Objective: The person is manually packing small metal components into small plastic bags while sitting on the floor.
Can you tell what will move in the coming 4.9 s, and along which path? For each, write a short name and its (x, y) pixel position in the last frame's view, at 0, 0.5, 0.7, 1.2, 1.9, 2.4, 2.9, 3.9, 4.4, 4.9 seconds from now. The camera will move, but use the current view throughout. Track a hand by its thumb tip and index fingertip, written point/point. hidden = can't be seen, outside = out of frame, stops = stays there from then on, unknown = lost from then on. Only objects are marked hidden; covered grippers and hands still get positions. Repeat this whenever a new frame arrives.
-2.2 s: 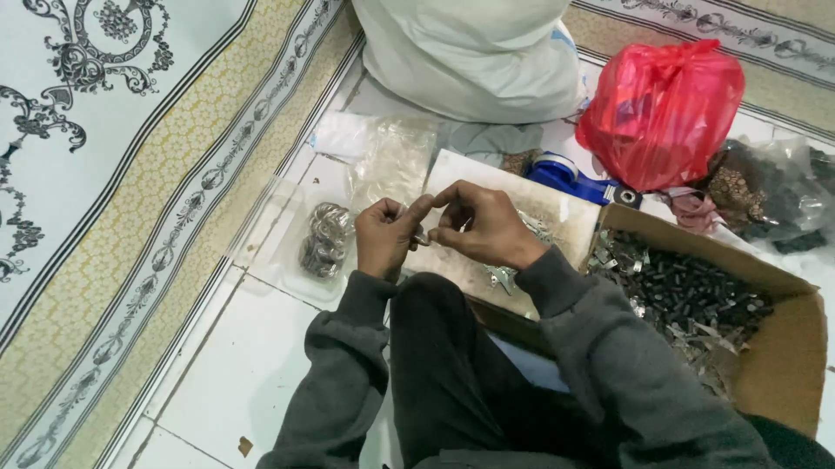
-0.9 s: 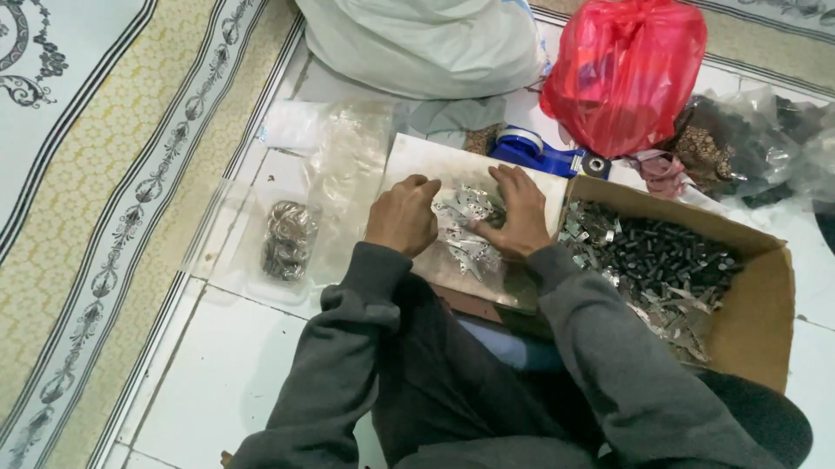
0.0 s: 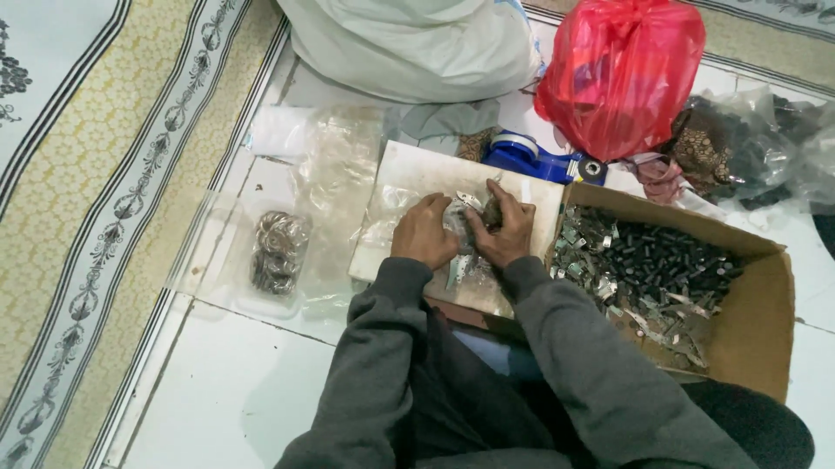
left hand: (442, 232)/(448, 200) (452, 230)/(455, 196) (455, 232)/(459, 198) (461, 235)/(468, 197) (469, 233)/(468, 192) (436, 213)/(442, 186) (439, 215)/(447, 186) (460, 227)/(468, 190) (464, 226)/(468, 187) (468, 228)/(470, 188)
right hand: (466, 211)/(485, 184) (554, 164)/(522, 195) (550, 156)/(528, 192) (518, 165)/(497, 199) (496, 193)/(485, 183) (480, 208)/(480, 179) (464, 225)/(466, 199) (554, 159)/(531, 190) (524, 150)/(519, 190) (512, 172)/(501, 195)

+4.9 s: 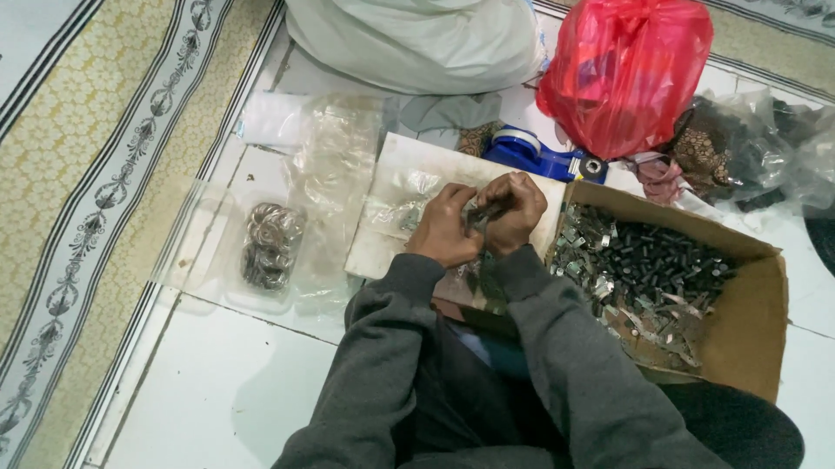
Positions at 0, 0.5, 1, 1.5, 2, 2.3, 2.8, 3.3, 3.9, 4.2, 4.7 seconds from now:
small clear plastic bag: (403, 208) (407, 212) (416, 185) (400, 174) (432, 158) (452, 167) (403, 199) (409, 197) stops
bunch of flat silver metal pieces: (480, 250) (480, 250) (480, 250) (480, 250) (456, 238) (466, 246) (490, 266) (502, 266) stops
left hand: (472, 229)/(475, 188) (464, 227)/(471, 185) (407, 183)/(407, 146) (377, 166)/(392, 114) (407, 174)/(424, 122) (439, 182)/(455, 135) (474, 202)/(486, 158) (477, 205)/(488, 162) (474, 210)/(489, 165) (475, 211)/(492, 162) (486, 218)/(498, 165)
right hand: (518, 173)/(506, 197) (485, 220)/(483, 195) (432, 182)/(437, 184) (464, 306)/(499, 235) (447, 231)/(472, 191) (468, 207)/(478, 206) (521, 190)/(505, 206) (505, 179)/(518, 201) (568, 172)/(554, 190) (588, 162)/(577, 184) (577, 130)/(577, 167)

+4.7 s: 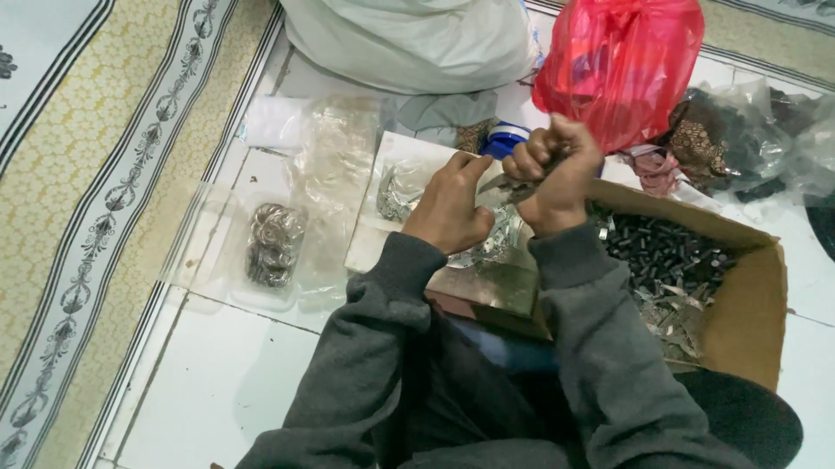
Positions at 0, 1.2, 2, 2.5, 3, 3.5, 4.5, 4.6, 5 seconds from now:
small clear plastic bag: (404, 190) (395, 138) (466, 161) (391, 187) (393, 191) (403, 194) (405, 197) (398, 193) (367, 161)
bunch of flat silver metal pieces: (488, 240) (488, 240) (458, 232) (468, 232) (470, 239) (487, 240) stops
left hand: (478, 207)/(488, 155) (366, 122)/(378, 71) (456, 182)/(466, 142) (460, 183)/(468, 142) (459, 188)/(469, 144) (476, 201)/(484, 150) (477, 203)/(479, 151) (466, 189)/(470, 143) (337, 147)/(354, 99)
right hand: (563, 117)/(565, 154) (519, 172)/(518, 178) (461, 212)/(470, 213) (471, 200)/(477, 199) (510, 169)/(500, 182) (603, 152)/(569, 160) (562, 152)/(523, 161) (567, 134)/(537, 135) (460, 247)/(516, 196)

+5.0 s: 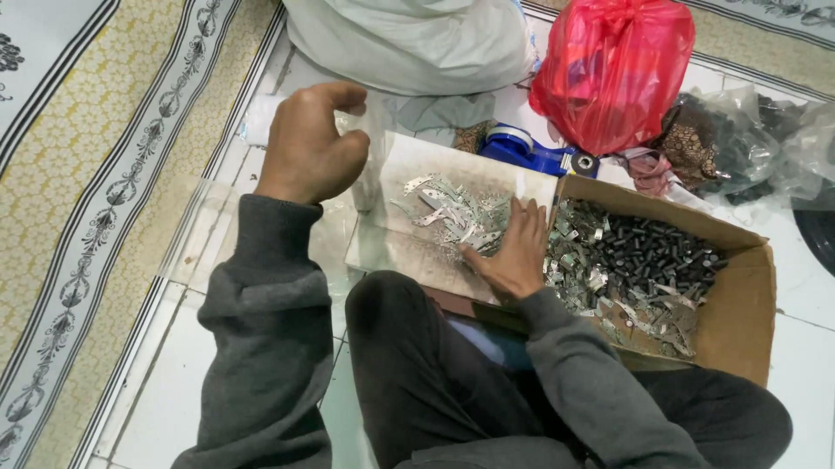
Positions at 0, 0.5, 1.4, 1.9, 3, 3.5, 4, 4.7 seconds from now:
small clear plastic bag: (370, 159) (411, 159) (389, 193) (390, 196) (392, 198) (391, 197) (381, 171) (427, 162)
bunch of flat silver metal pieces: (459, 215) (447, 205) (478, 239) (478, 239) (478, 239) (478, 239) (478, 239) (449, 217)
left hand: (341, 144)/(359, 98) (411, 162)/(417, 128) (470, 188)/(473, 149) (472, 198)/(475, 155) (477, 204)/(475, 154) (470, 203)/(474, 153) (379, 157)/(379, 114) (422, 179)/(429, 134)
right hand: (459, 247)/(515, 198) (436, 219)/(460, 181) (510, 173)/(510, 180) (530, 193)/(520, 177) (526, 166)/(516, 174) (548, 157)/(508, 135) (450, 183)/(456, 158) (426, 227)/(444, 189)

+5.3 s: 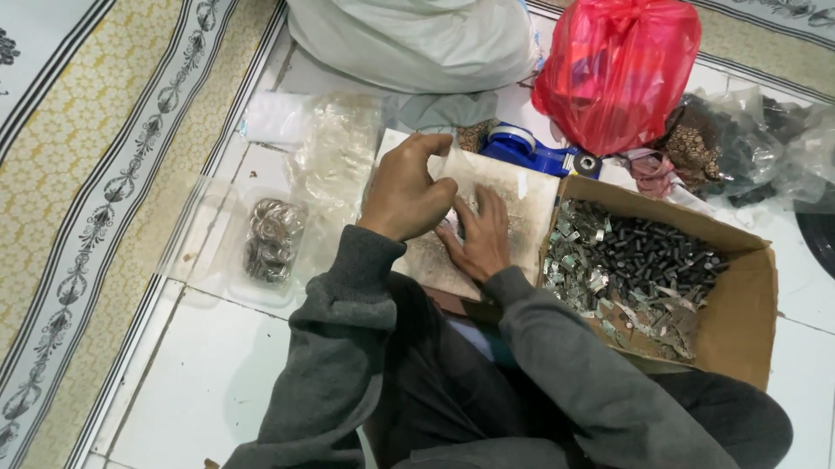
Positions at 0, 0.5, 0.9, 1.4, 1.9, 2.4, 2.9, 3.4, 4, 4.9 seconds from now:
small clear plastic bag: (450, 167) (448, 169) (384, 193) (452, 173) (379, 162) (384, 160) (378, 163) (390, 160) (399, 165) (425, 172)
bunch of flat silver metal pieces: (457, 224) (463, 228) (475, 228) (475, 228) (450, 222) (451, 216) (448, 222) (477, 229) stops
left hand: (438, 184)/(446, 139) (438, 183)/(444, 141) (451, 192)/(457, 143) (444, 188)/(450, 140) (357, 156)/(374, 109) (347, 149)/(373, 107) (338, 137)/(371, 130) (358, 138)/(387, 124) (372, 152)/(403, 138) (406, 164)/(427, 151)
right hand: (435, 228)/(454, 196) (470, 191)/(475, 184) (532, 145)/(539, 149) (485, 168)/(479, 162) (438, 240)/(473, 188) (451, 215)/(464, 204) (455, 209)/(457, 207) (382, 209)/(373, 189) (378, 195)/(391, 207) (419, 202)/(419, 207)

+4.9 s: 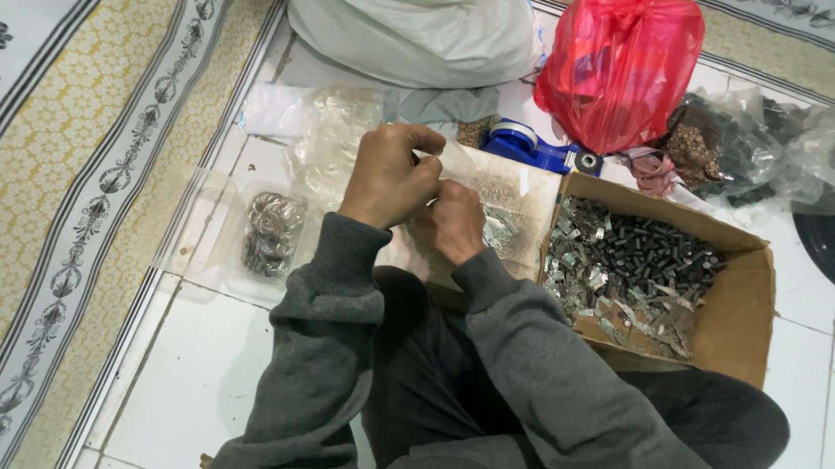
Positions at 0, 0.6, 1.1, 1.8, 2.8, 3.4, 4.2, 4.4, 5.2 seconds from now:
small clear plastic bag: (437, 169) (405, 177) (400, 173) (467, 181) (414, 208) stops
bunch of flat silver metal pieces: (496, 229) (457, 220) (457, 217) (499, 207) (534, 212) (545, 217) (520, 212) (418, 210) (417, 209)
left hand: (418, 161)/(439, 148) (382, 152)/(405, 122) (390, 159)/(418, 128) (457, 194)/(476, 161) (487, 227)/(498, 186) (495, 236)/(505, 193) (504, 237)/(506, 189) (501, 236)/(504, 191) (497, 230)/(503, 188)
right hand: (427, 199)/(426, 204) (454, 224)/(498, 179) (456, 213)/(472, 209) (509, 171)/(502, 180) (514, 216)/(517, 218) (590, 162)/(572, 196) (558, 192)/(551, 189) (551, 207)/(548, 190) (524, 207)/(528, 197)

